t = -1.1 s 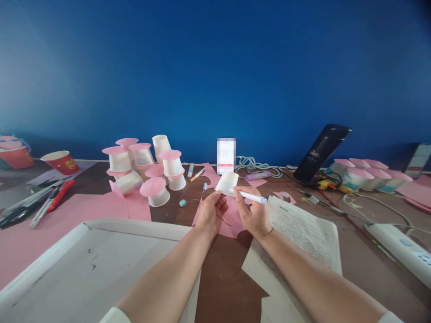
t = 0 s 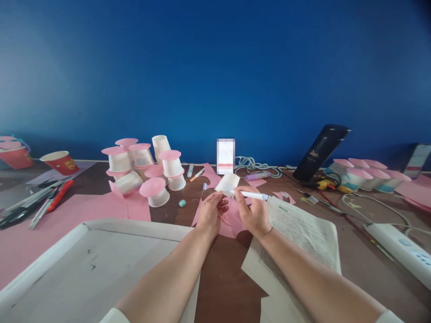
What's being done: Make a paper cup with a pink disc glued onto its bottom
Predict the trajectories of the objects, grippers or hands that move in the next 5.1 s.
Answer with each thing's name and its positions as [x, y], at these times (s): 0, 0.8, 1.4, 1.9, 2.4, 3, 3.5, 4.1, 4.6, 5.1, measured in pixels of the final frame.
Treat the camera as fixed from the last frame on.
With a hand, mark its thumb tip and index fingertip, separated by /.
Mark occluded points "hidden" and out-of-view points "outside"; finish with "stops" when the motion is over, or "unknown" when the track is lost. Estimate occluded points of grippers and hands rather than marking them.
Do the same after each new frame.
left hand: [223, 191]/[223, 193] [221, 191]/[220, 192] [220, 192]/[220, 193] [222, 192]/[221, 192] [224, 191]/[223, 192] [226, 192]/[226, 193] [228, 192]/[227, 193] [225, 191]/[225, 192] [227, 192]/[228, 193] [229, 193]/[230, 198]

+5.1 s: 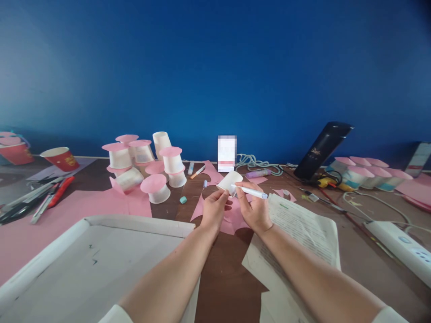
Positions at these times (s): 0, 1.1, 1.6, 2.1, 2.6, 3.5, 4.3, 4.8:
white and lavender glue pen: [252, 191] [251, 192] [254, 193] [253, 192] [255, 193] [254, 193] [252, 192] [259, 184]
left hand: [230, 189]/[231, 195] [229, 189]/[229, 191] [222, 188]/[220, 189] [224, 188]/[223, 189] [222, 188]/[221, 189] [222, 189]/[222, 189] stops
right hand: [239, 189]/[235, 186] [238, 190]/[235, 187] [242, 189]/[238, 181] [241, 188]/[237, 182] [241, 188]/[236, 183] [240, 189]/[236, 183] [239, 189]/[235, 185] [253, 177]/[252, 175]

